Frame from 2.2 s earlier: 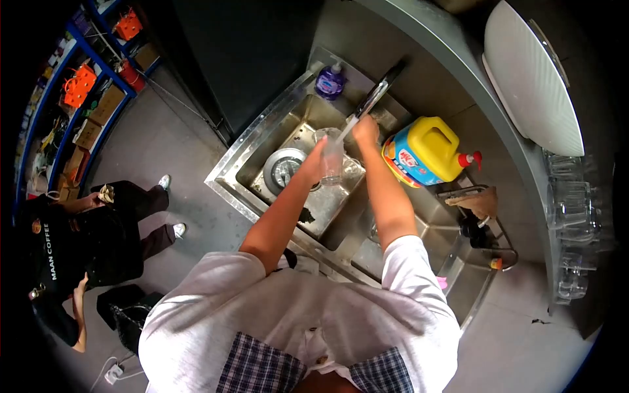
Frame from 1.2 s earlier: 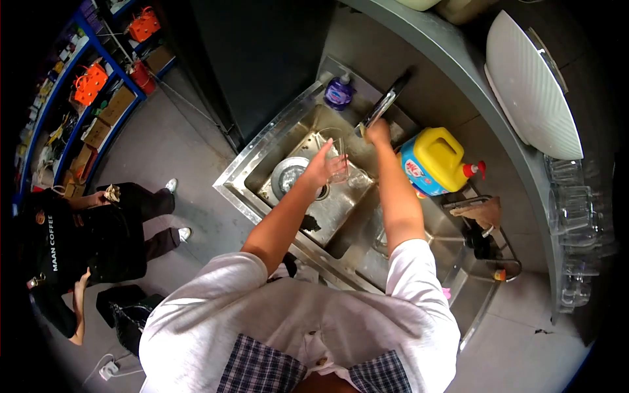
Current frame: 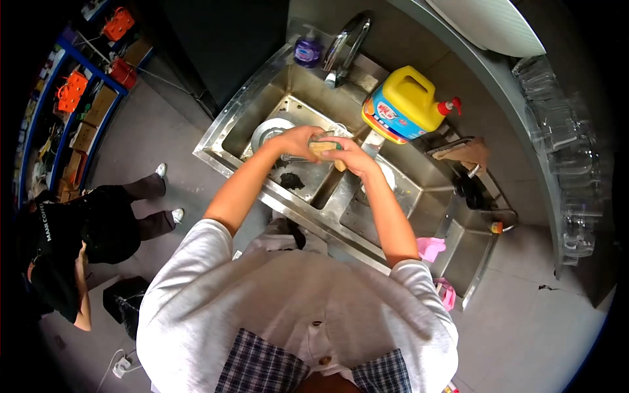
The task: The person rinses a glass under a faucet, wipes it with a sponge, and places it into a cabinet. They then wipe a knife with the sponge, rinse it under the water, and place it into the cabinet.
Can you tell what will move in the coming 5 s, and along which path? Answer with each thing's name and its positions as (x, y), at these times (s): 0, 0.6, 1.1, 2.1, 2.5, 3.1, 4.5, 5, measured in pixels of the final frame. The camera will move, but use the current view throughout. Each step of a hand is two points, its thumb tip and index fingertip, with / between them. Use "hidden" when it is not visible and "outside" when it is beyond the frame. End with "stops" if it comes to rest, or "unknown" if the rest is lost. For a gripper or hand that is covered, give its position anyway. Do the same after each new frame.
clear drinking glass: (319, 144) (333, 149) (340, 155) (328, 155) (335, 157) (329, 160) (312, 174) (319, 170)
yellow and green sponge: (326, 150) (339, 152) (350, 156) (329, 157) (335, 158) (331, 162) (315, 175) (322, 172)
left hand: (316, 163)/(323, 139) (323, 167)/(322, 147) (331, 178)/(326, 146) (315, 173)/(323, 142) (316, 172)/(330, 145) (312, 176)/(325, 148) (299, 188)/(308, 158) (301, 183)/(310, 153)
right hand: (325, 155)/(319, 141) (341, 139)/(336, 140) (366, 130)/(353, 139) (337, 136)/(331, 142) (342, 135)/(335, 141) (338, 138)/(330, 145) (320, 158)/(315, 159) (326, 151)/(319, 160)

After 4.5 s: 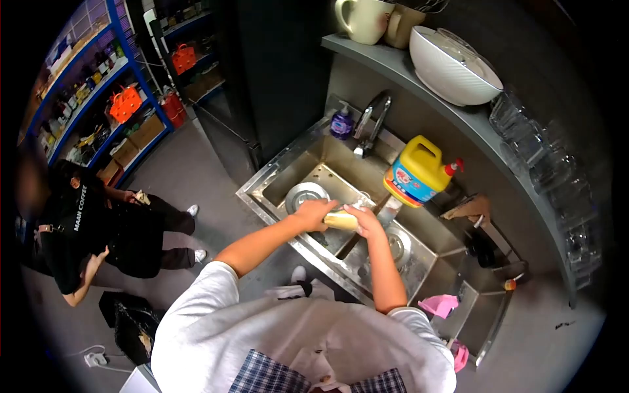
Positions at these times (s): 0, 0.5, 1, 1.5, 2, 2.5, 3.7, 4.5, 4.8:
clear drinking glass: (339, 218) (345, 216) (347, 214) (347, 215) (345, 210) (352, 206) (346, 210) (342, 203) (345, 197)
yellow and green sponge: (341, 221) (347, 219) (349, 218) (353, 216) (346, 216) (353, 207) (351, 209) (344, 207) (346, 201)
left hand: (327, 229)/(337, 205) (330, 226)/(339, 202) (333, 228)/(339, 207) (340, 228)/(342, 212) (333, 223)/(340, 201) (341, 221)/(350, 194) (342, 221)/(343, 206) (330, 216)/(336, 190) (333, 210)/(340, 184)
right hand: (347, 207)/(342, 208) (352, 201)/(346, 209) (354, 199)/(351, 204) (358, 194)/(350, 204) (356, 205)/(350, 204) (362, 188)/(358, 195) (359, 187)/(357, 195) (351, 202)/(347, 199) (352, 192)/(350, 190)

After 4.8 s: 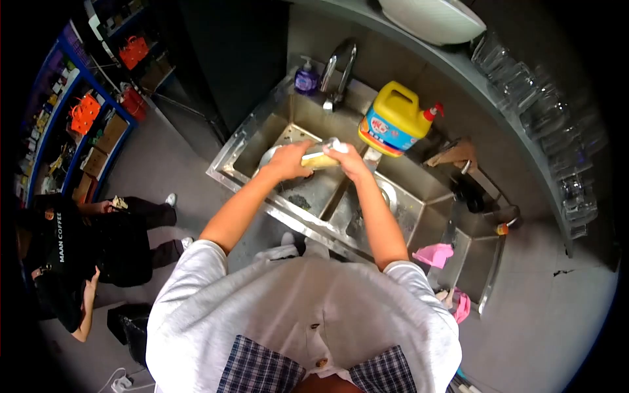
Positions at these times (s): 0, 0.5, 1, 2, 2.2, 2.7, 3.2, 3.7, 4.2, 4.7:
clear drinking glass: (319, 155) (332, 175) (335, 181) (339, 186) (340, 190) (332, 174) (326, 175) (331, 173) (335, 166) (334, 167)
yellow and green sponge: (321, 160) (333, 177) (338, 183) (341, 183) (342, 191) (332, 177) (322, 176) (329, 173) stops
left hand: (309, 172)/(311, 142) (319, 192)/(325, 162) (328, 198)/(325, 172) (334, 203)/(336, 186) (332, 206)/(335, 180) (319, 188)/(328, 159) (313, 192)/(315, 175) (319, 184)/(322, 157) (323, 180)/(327, 151) (322, 180)/(330, 150)
right hand: (326, 150)/(324, 147) (336, 160)/(333, 166) (342, 163)/(339, 167) (350, 169)/(345, 168) (351, 177)/(340, 181) (347, 173)/(341, 169) (342, 183)/(327, 170) (347, 180)/(336, 167) (349, 176)/(339, 159) (355, 178)/(333, 158)

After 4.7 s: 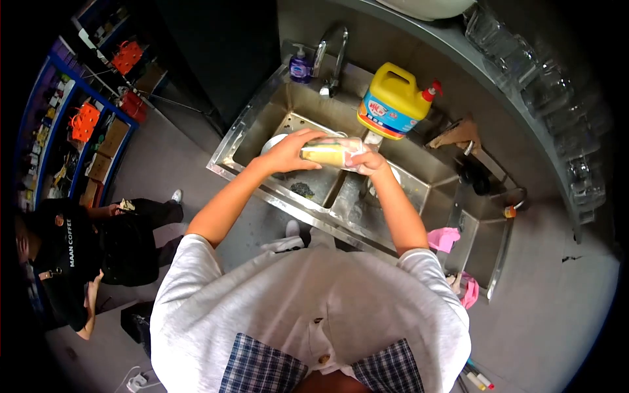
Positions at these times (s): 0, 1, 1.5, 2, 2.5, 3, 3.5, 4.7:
clear drinking glass: (328, 153) (330, 159) (332, 158) (333, 161) (343, 168) (342, 162) (333, 154) (345, 169)
yellow and green sponge: (323, 154) (324, 164) (330, 164) (331, 165) (340, 172) (337, 166) (329, 156) (341, 170)
left hand: (317, 167)/(324, 136) (310, 174)/(319, 146) (319, 175)/(324, 154) (312, 136)/(326, 140) (338, 155)/(336, 165) (325, 138)/(325, 144) (325, 135)/(319, 143) (335, 183)/(336, 152)
right hand: (350, 163)/(327, 144) (350, 172)/(325, 154) (357, 169)/(332, 151) (356, 176)/(340, 153) (359, 154)/(349, 156) (363, 172)/(337, 154) (355, 160)/(330, 144) (371, 174)/(341, 160)

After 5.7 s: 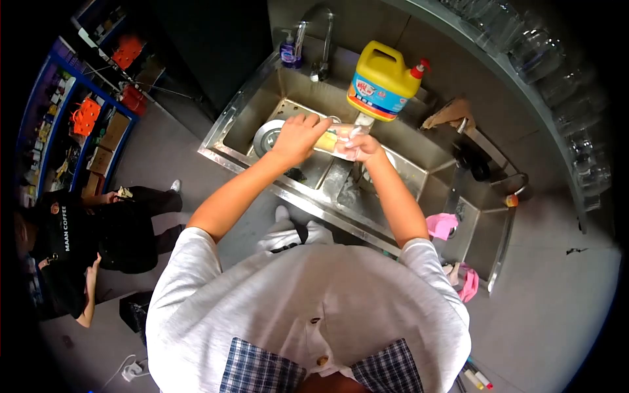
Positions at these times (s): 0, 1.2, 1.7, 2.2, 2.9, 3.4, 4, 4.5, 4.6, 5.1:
clear drinking glass: (327, 139) (309, 142) (303, 145) (301, 148) (309, 136) (306, 144) (308, 147) (302, 140) (300, 137) (300, 135)
yellow and green sponge: (325, 140) (322, 140) (307, 141) (309, 143) (320, 135) (299, 139) (301, 143) (294, 136) (296, 135) (290, 131)
left hand: (314, 149)/(328, 122) (297, 163)/(299, 133) (294, 159)/(305, 140) (285, 138)/(308, 154) (292, 127)/(294, 128) (288, 118)/(294, 127) (293, 121)/(298, 131) (287, 113)/(291, 123) (287, 113)/(289, 121) (291, 108)/(293, 116)
right hand: (351, 143)/(323, 131) (330, 125)/(331, 130) (314, 125)/(310, 128) (320, 139)/(310, 135) (331, 126)/(324, 127) (322, 141)/(302, 130) (324, 140)/(307, 136) (316, 137)/(299, 130) (317, 134)/(302, 127) (306, 153)/(291, 127)

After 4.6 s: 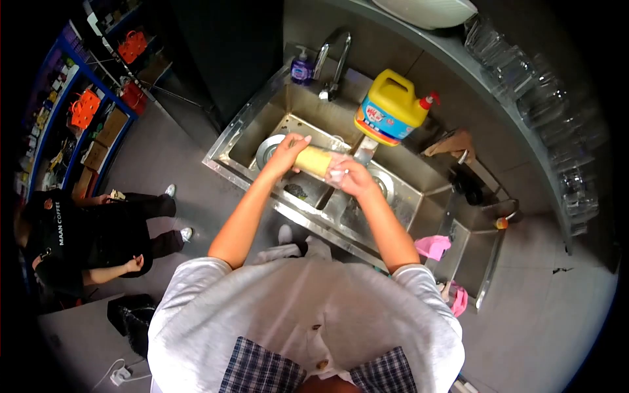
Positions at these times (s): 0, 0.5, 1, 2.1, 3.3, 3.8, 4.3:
clear drinking glass: (317, 163) (316, 160) (318, 161) (324, 174) (298, 137) (306, 123) (304, 123)
yellow and green sponge: (314, 161) (311, 158) (313, 159) (322, 176) (322, 103) (322, 101) (321, 108)
left hand: (307, 138)/(307, 146) (310, 133)/(310, 140) (307, 169)/(308, 142) (320, 190)/(325, 169) (294, 126)/(303, 129) (296, 109)/(310, 118) (303, 111)/(311, 123)
right hand: (336, 163)/(320, 154) (327, 182)/(312, 154) (343, 162)/(327, 153) (337, 182)/(318, 170) (323, 89)/(325, 86) (325, 89)/(328, 89) (323, 95)/(324, 91)

